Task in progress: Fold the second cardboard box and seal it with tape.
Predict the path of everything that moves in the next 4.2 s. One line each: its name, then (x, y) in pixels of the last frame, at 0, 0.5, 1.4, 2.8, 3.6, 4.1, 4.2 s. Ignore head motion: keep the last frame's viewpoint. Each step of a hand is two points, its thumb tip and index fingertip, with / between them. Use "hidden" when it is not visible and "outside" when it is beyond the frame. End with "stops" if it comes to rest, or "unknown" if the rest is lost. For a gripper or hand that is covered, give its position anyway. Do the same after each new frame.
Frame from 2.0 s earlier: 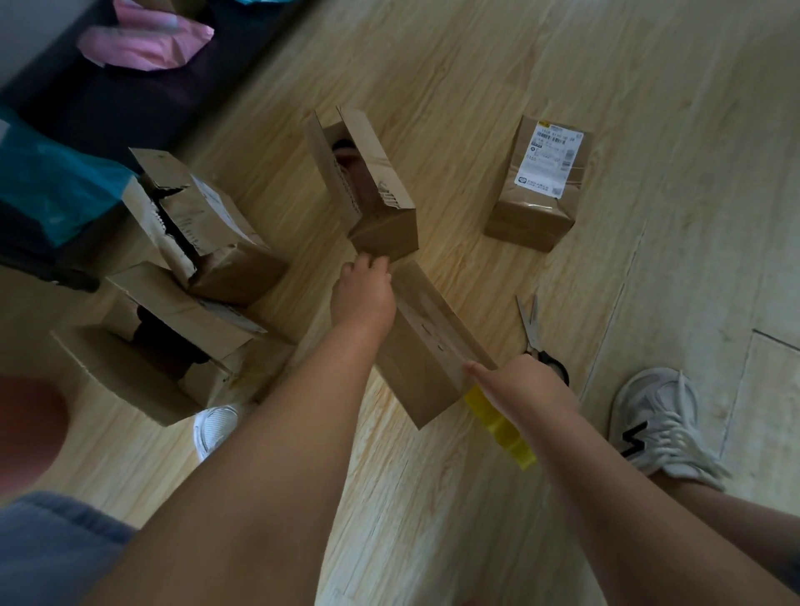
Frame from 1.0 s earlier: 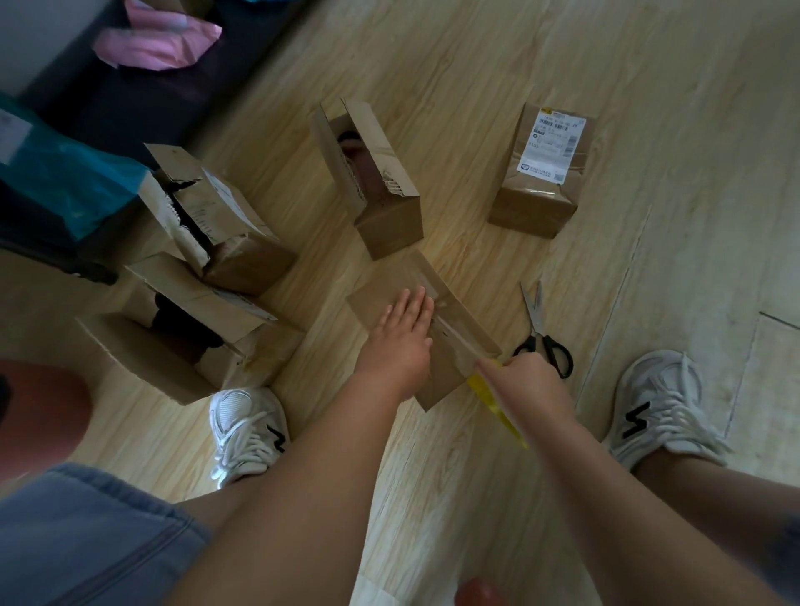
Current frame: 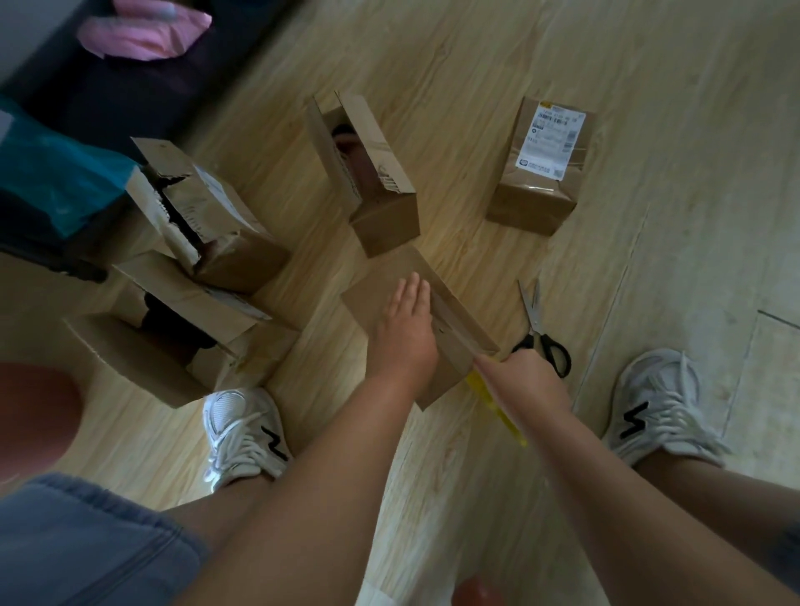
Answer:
brown cardboard box with red-edged label: (420, 324) (417, 316) (414, 320) (412, 325) (424, 313) (433, 297) (433, 300)
yellow tape roll: (498, 405) (496, 399) (497, 401) (492, 391) (497, 389) (520, 379) (529, 374)
left hand: (419, 311)/(419, 271) (437, 344)/(435, 298) (443, 352)/(436, 309) (440, 410)/(470, 329) (446, 387)/(394, 315) (438, 351)/(400, 309) (442, 342)/(401, 307)
right hand: (481, 356)/(500, 386) (482, 352)/(495, 386) (484, 353)/(503, 382) (474, 369)/(485, 393) (472, 366)/(492, 325) (486, 327)/(490, 313) (481, 321)/(490, 315)

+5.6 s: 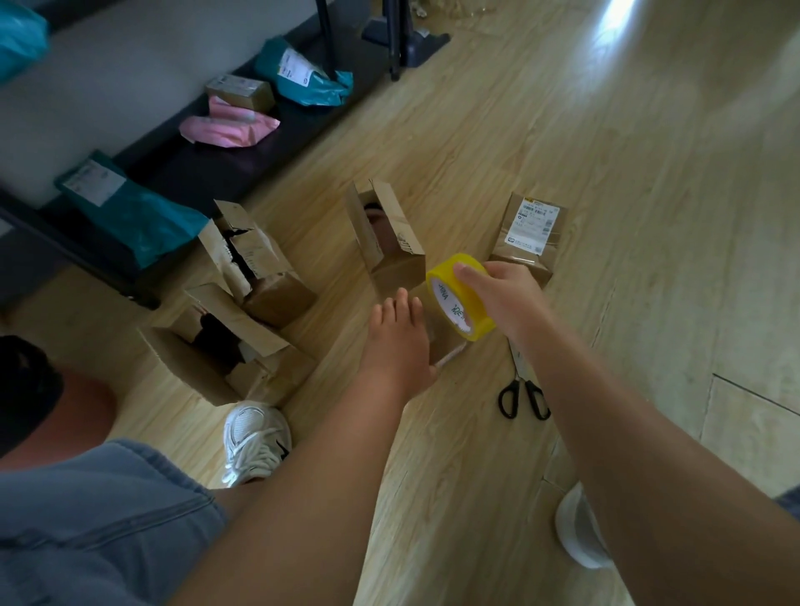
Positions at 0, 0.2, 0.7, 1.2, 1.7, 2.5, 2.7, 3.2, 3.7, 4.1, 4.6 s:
brown cardboard box with red-edged label: (428, 325) (421, 310) (432, 314) (435, 308) (437, 310) (420, 336) (419, 356) (421, 368) (414, 371) (404, 366) (400, 366)
yellow tape roll: (462, 297) (476, 325) (488, 363) (482, 355) (486, 354) (485, 383) (488, 376) (498, 388) (480, 390) (468, 381) (452, 368)
left hand: (440, 359)/(413, 291) (427, 349)/(389, 286) (432, 356)/(403, 285) (439, 313)/(444, 278) (444, 352)/(447, 278) (417, 356)/(412, 286) (411, 363)/(403, 301) (403, 363)/(394, 309) (390, 358)/(382, 320) (372, 350)/(386, 305) (389, 357)/(383, 316)
right hand: (457, 261)/(461, 287) (456, 283)/(480, 312) (475, 330)/(492, 354) (471, 326)/(479, 349) (461, 347)/(477, 363) (466, 358)/(492, 397) (477, 353)/(510, 386) (483, 364)/(517, 396) (463, 361)/(498, 386) (451, 349)/(465, 364) (416, 339)/(449, 369)

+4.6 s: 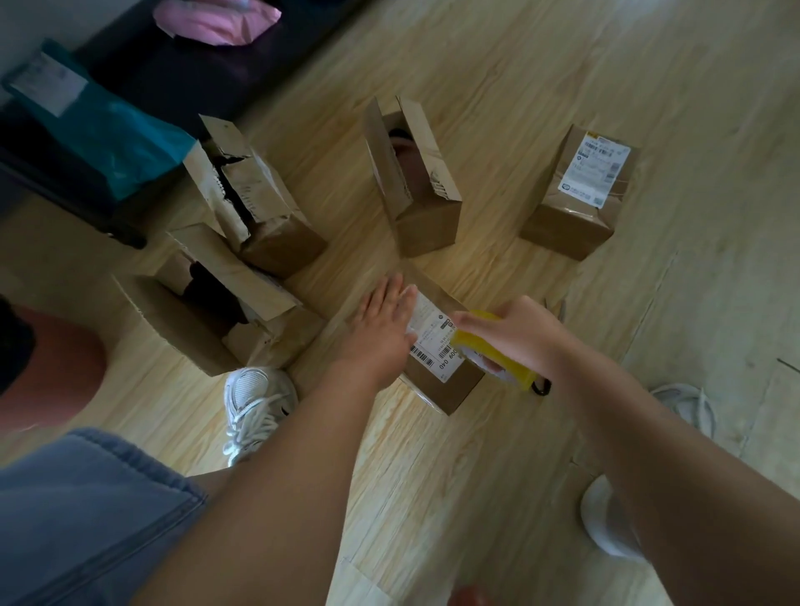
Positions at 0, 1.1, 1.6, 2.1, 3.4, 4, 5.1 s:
brown cardboard box with red-edged label: (425, 336) (435, 339) (434, 329) (437, 328) (433, 329) (434, 327) (439, 323)
yellow tape roll: (494, 350) (523, 397) (517, 384) (517, 389) (509, 385) (508, 379) (521, 370)
left hand: (412, 325)/(407, 276) (408, 327)/(419, 281) (440, 343)/(437, 291) (447, 335)/(457, 296) (445, 375)/(475, 325) (449, 406)/(494, 341) (470, 403)/(428, 342)
right hand: (451, 312)/(490, 351) (503, 354)/(535, 386) (503, 353)/(529, 384) (498, 346)/(523, 388) (495, 345)/(521, 382) (503, 355)/(518, 371) (508, 397)/(540, 328)

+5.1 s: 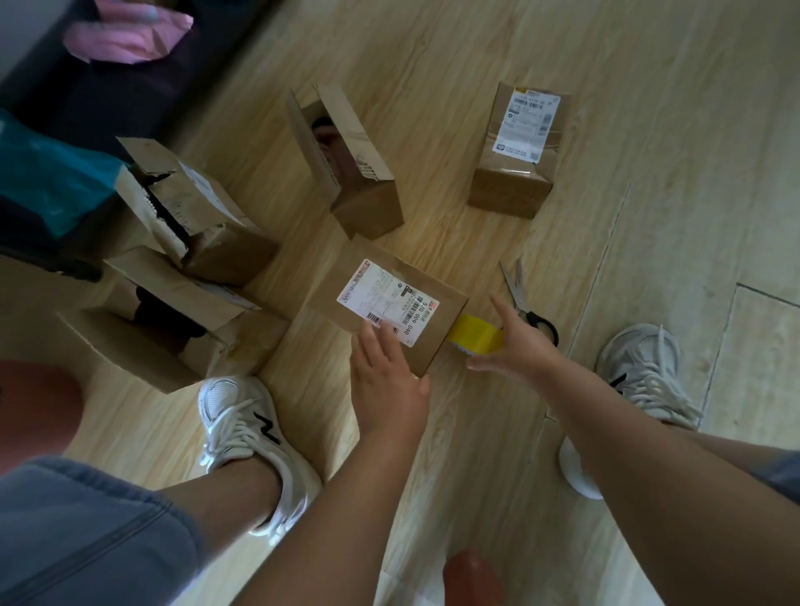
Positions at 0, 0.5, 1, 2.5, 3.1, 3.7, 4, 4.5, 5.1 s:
brown cardboard box with red-edged label: (389, 304) (390, 284) (410, 295) (419, 286) (431, 277) (438, 272) (438, 272) (434, 275) (415, 300)
yellow tape roll: (476, 336) (480, 338) (492, 298) (455, 244) (510, 331) (497, 324) (496, 323) (498, 321) (422, 266)
left hand: (431, 377)/(381, 324) (405, 348)/(363, 312) (385, 304)/(389, 308) (414, 291)/(394, 244) (416, 290)/(401, 245) (442, 265)/(434, 219) (445, 270)/(452, 224) (434, 320)/(438, 231) (383, 286)/(356, 242)
right hand: (466, 365)/(491, 292) (447, 346)/(459, 298) (414, 262)/(462, 254) (428, 184)/(459, 217) (492, 286)/(521, 317) (481, 292)/(501, 317) (478, 291)/(496, 315) (470, 284)/(486, 306) (410, 243)/(449, 273)

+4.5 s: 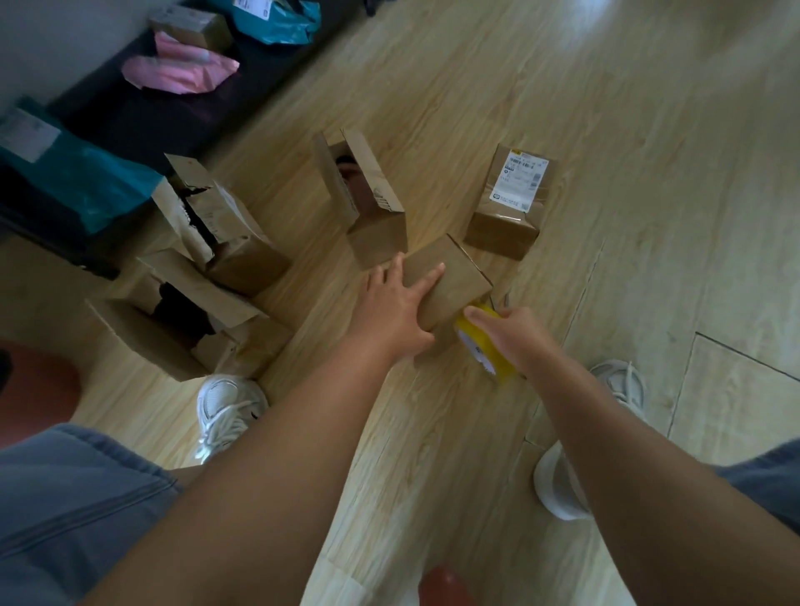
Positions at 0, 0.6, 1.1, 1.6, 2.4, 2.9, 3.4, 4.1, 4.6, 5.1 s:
brown cardboard box with red-edged label: (435, 295) (415, 318) (400, 317) (398, 311) (413, 311) (417, 312) (418, 313) (413, 320) stops
yellow tape roll: (488, 341) (426, 284) (382, 267) (423, 294) (480, 365) (487, 385) (479, 375) (487, 384) (488, 379) (482, 378)
left hand: (432, 335)/(441, 258) (389, 302)/(367, 262) (393, 332)/(376, 300) (396, 331)/(380, 297) (406, 327)/(395, 296) (408, 327)/(397, 294) (417, 296)/(414, 267) (419, 323)/(408, 290) (409, 326)/(414, 291) (408, 342)/(427, 302)
right hand: (466, 306)/(478, 327) (419, 264)/(449, 292) (368, 242)/(390, 260) (394, 263)/(427, 290) (460, 321)/(494, 358) (467, 342)/(501, 381) (469, 344)/(494, 384) (472, 341)/(501, 372) (479, 346)/(502, 380) (475, 348)/(502, 377)

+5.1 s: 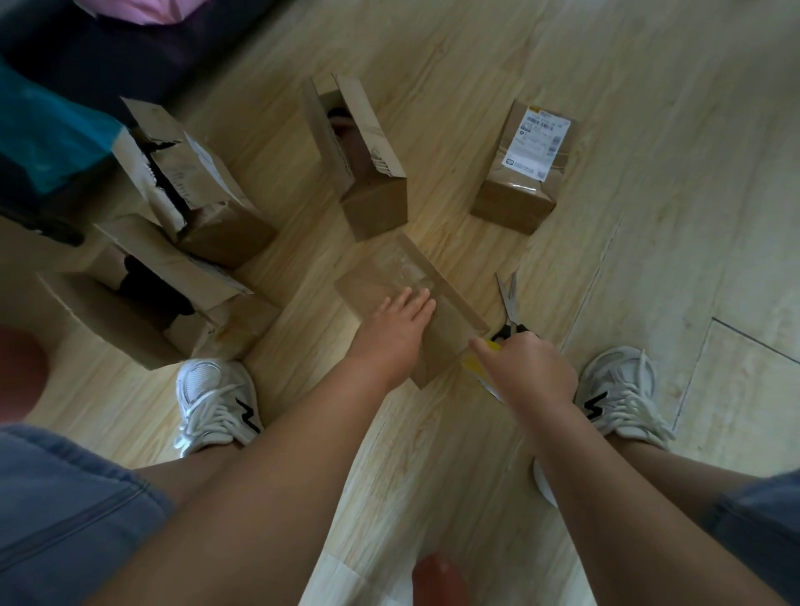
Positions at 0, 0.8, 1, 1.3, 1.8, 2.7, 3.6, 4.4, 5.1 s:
brown cardboard box with red-edged label: (411, 307) (414, 315) (411, 314) (374, 312) (368, 318) (369, 341) (373, 353) stops
yellow tape roll: (488, 370) (492, 379) (485, 373) (458, 335) (460, 319) (462, 308) (470, 303) stops
black-handled scissors: (512, 324) (512, 324) (512, 324) (512, 324) (512, 324) (512, 324) (516, 323) (514, 315) (466, 357)
left hand: (407, 327)/(429, 283) (426, 355)/(445, 312) (447, 359)/(440, 310) (419, 336)/(402, 296) (421, 348)/(412, 307) (421, 331)/(412, 291) (417, 342)/(404, 315) (417, 348)/(410, 300) (420, 349)/(411, 300)
right hand: (481, 335)/(509, 368) (485, 349)/(508, 379) (479, 345)/(506, 374) (447, 314)/(477, 335) (441, 304)/(464, 301) (460, 299)/(459, 288) (509, 341)/(530, 337) (491, 337)/(499, 342) (450, 357)/(472, 404)

